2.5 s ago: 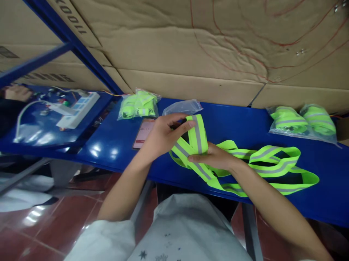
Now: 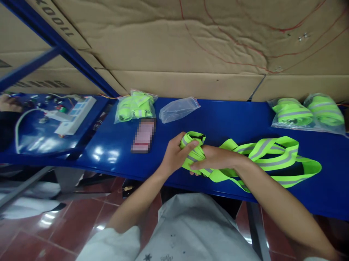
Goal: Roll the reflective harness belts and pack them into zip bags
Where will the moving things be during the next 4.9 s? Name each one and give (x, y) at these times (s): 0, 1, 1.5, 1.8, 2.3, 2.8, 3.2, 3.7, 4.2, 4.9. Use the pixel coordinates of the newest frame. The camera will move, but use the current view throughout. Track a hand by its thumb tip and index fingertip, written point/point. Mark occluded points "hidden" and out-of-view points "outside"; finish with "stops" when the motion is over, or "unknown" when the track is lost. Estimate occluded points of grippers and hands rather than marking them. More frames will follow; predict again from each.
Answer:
neon yellow reflective harness belt: (224, 161) (202, 160) (196, 154) (196, 152) (196, 145) (188, 152) (189, 156) (192, 153) (196, 152) (186, 154)
left hand: (199, 140)/(193, 146) (194, 131)/(197, 148) (188, 128)/(195, 143) (187, 127)/(196, 138) (199, 143)/(198, 139) (182, 139)/(190, 142) (178, 137)/(191, 143) (196, 150)/(196, 139) (200, 146)/(195, 138) (175, 132)/(185, 141)
right hand: (190, 169)/(188, 170) (197, 170)/(198, 168) (198, 161)/(201, 159) (193, 157)/(196, 156) (189, 150)/(195, 152) (193, 166)/(203, 168) (189, 166)/(202, 173) (187, 165)/(200, 166) (192, 174)/(189, 167) (198, 171)/(192, 166)

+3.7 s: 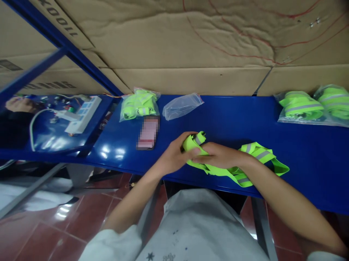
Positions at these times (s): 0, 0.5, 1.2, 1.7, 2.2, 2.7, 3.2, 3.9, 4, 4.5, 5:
left hand: (200, 145)/(200, 135) (204, 141)/(199, 134) (179, 128)/(189, 137) (178, 128)/(191, 136) (187, 130)/(198, 139) (190, 128)/(198, 131) (192, 139)/(196, 137) (187, 136)/(194, 134) (183, 135)/(193, 134) (182, 132)/(190, 137) (189, 140)/(194, 139)
right hand: (192, 161)/(205, 162) (197, 169)/(194, 163) (203, 166)/(197, 162) (211, 176)/(198, 163) (214, 167)/(209, 162) (198, 153)/(200, 153) (193, 153)/(195, 152) (203, 155)/(209, 162) (204, 156)/(208, 163) (204, 161)/(202, 162) (197, 159)/(199, 163)

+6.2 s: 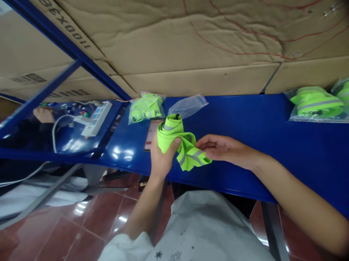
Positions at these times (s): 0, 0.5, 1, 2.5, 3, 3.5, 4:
neon yellow reflective harness belt: (177, 141) (175, 137) (178, 134) (177, 132) (178, 134) (186, 138) (191, 140)
left hand: (180, 138)/(170, 125) (173, 136)/(168, 122) (176, 129)/(175, 125) (178, 132)/(170, 124) (180, 131)/(174, 124) (185, 134)/(182, 129) (186, 133)/(186, 127)
right hand: (205, 156)/(196, 148) (212, 150)/(207, 139) (219, 136)/(213, 131) (212, 135)/(223, 133) (205, 131)/(205, 126) (209, 135)/(204, 134) (206, 152)/(210, 154)

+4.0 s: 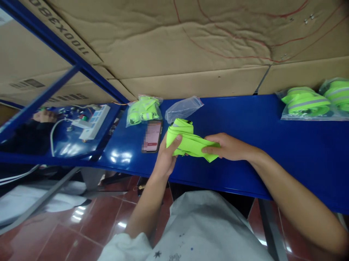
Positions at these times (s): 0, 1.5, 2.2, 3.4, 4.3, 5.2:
neon yellow reflective harness belt: (187, 140) (196, 140) (197, 140) (196, 140) (204, 123) (227, 113)
clear zip bag: (184, 109) (184, 109) (184, 109) (184, 109) (184, 109) (199, 110)
left hand: (181, 134)/(181, 128) (183, 129)/(196, 131) (185, 129)/(190, 128) (199, 145)/(199, 135) (208, 127)/(199, 118) (203, 124)/(197, 94)
right hand: (200, 151)/(205, 153) (209, 150)/(207, 152) (198, 150)/(198, 150) (200, 133)/(212, 137) (209, 123)/(203, 119) (230, 104)/(226, 113)

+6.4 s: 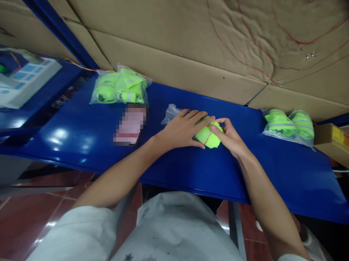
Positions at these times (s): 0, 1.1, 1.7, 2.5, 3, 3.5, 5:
neon yellow reflective harness belt: (209, 135) (199, 132) (196, 127) (184, 142) (192, 157) (206, 162) (199, 168)
clear zip bag: (187, 123) (190, 125) (192, 125) (185, 135) (191, 150) (204, 148) (199, 157)
left hand: (203, 148)/(214, 119) (205, 148)/(212, 120) (204, 139)/(208, 116) (204, 129)/(204, 127) (200, 128)/(200, 137) (200, 132)/(207, 138) (202, 141)/(200, 147)
right hand: (210, 125)/(214, 123) (207, 128)/(206, 123) (209, 125)/(210, 115) (207, 133)/(207, 121) (217, 144)/(215, 145) (228, 138)/(233, 146) (213, 144)/(214, 148)

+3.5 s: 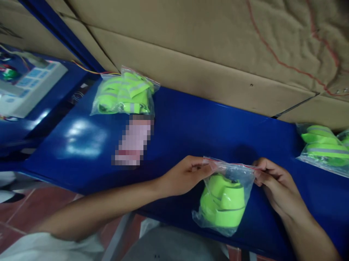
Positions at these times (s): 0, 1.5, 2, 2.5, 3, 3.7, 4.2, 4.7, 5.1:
neon yellow reflective harness belt: (222, 202) (213, 212) (211, 216) (210, 218) (217, 210) (231, 178) (225, 175) (235, 162) (291, 138)
clear zip bag: (225, 196) (215, 207) (212, 211) (212, 212) (219, 202) (236, 172) (233, 196) (240, 170) (287, 142)
left hand: (218, 165)/(226, 170) (220, 175)/(216, 178) (222, 180)/(218, 184) (222, 180)/(221, 183) (215, 171)/(223, 170) (219, 191)/(219, 150) (209, 172)/(217, 172) unknown
right hand: (253, 168)/(259, 178) (233, 176)/(233, 180) (225, 181)/(226, 183) (225, 183)/(227, 187) (241, 183)/(237, 179) (279, 167)/(263, 155) (263, 183)/(255, 157) (252, 171)/(245, 150) (285, 153)/(289, 139)

